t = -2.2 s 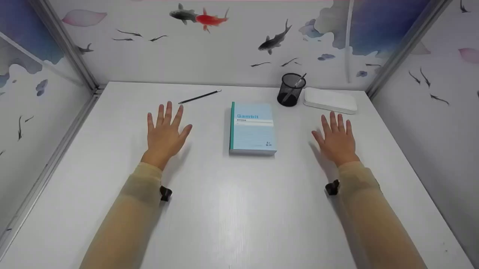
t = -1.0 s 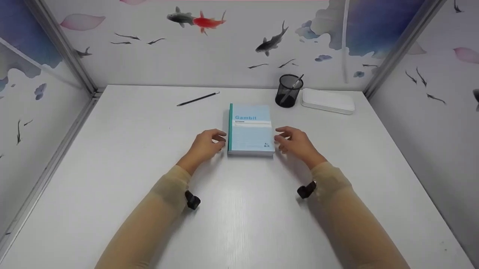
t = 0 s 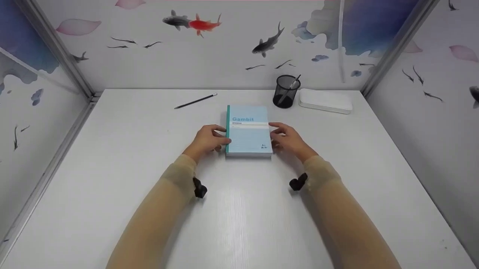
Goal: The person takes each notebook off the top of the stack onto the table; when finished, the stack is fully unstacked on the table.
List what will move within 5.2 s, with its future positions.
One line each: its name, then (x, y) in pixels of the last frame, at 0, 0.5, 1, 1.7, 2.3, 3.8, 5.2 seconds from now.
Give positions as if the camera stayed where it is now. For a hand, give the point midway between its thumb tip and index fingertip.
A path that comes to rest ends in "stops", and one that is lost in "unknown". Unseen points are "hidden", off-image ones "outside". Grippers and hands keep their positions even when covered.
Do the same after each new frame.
light blue notebook: (249, 129) (247, 129) (245, 129) (234, 127) (199, 125) (130, 134) (130, 134)
left hand: (232, 137) (230, 137) (229, 137) (216, 136) (181, 135) (107, 143) (168, 128)

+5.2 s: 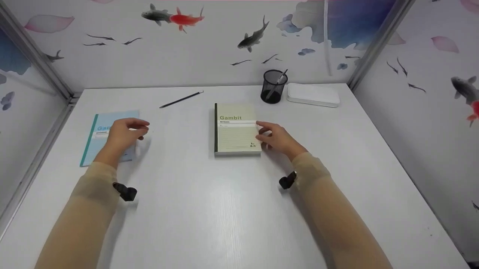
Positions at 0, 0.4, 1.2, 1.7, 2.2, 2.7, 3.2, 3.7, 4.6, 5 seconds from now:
beige notebook with black spine: (237, 128) (237, 128) (237, 128) (237, 127) (237, 127) (235, 127) (226, 122) (199, 120) (178, 133) (179, 134)
left hand: (153, 129) (188, 138) (219, 137) (221, 137) (218, 139) (217, 138) (208, 134) (180, 133) (161, 144) (162, 146)

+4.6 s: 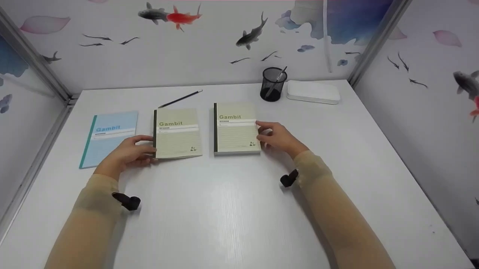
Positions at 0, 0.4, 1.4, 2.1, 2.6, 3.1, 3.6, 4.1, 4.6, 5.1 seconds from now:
beige notebook with black spine: (237, 127) (237, 127) (237, 127) (237, 127) (236, 127) (239, 128) (243, 131) (247, 132) (260, 126) (285, 122)
left hand: (161, 144) (161, 146) (171, 140) (215, 138) (219, 137) stops
right hand: (259, 130) (259, 131) (259, 131) (259, 129) (259, 127) (259, 129) (264, 131) (268, 130) (282, 127) (306, 124)

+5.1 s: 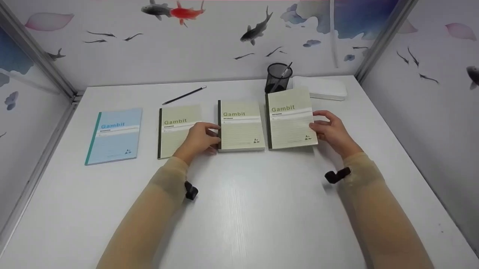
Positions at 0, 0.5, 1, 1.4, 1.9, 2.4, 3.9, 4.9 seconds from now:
beige notebook with black spine: (241, 124) (241, 124) (241, 124) (241, 124) (241, 124) (241, 124) (244, 124) (270, 124)
right hand: (312, 121) (315, 125) (314, 129) (313, 130) (303, 129) (279, 128) (265, 125) (292, 123)

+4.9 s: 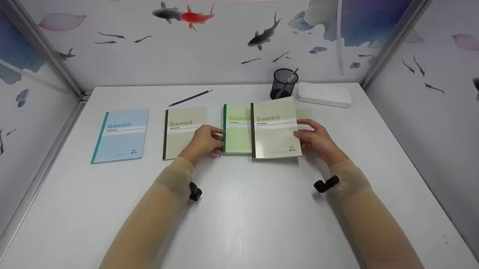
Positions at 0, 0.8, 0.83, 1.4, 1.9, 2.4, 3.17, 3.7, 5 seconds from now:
beige notebook with black spine: (275, 129) (326, 129) (328, 129) (346, 131) stops
right hand: (297, 128) (347, 129) (348, 129) (366, 129) (366, 131) (363, 135) (322, 128) (283, 126) (266, 120)

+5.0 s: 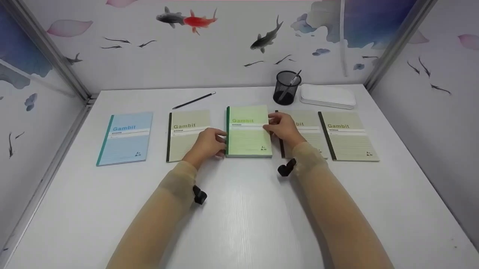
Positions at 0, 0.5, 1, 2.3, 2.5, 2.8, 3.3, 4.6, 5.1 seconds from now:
light green notebook: (249, 130) (252, 129) (260, 134) (254, 175) (255, 181) (255, 191) stops
right hand: (269, 123) (273, 121) (282, 123) (277, 162) (276, 167) (276, 173) (280, 182) (273, 137) (269, 126)

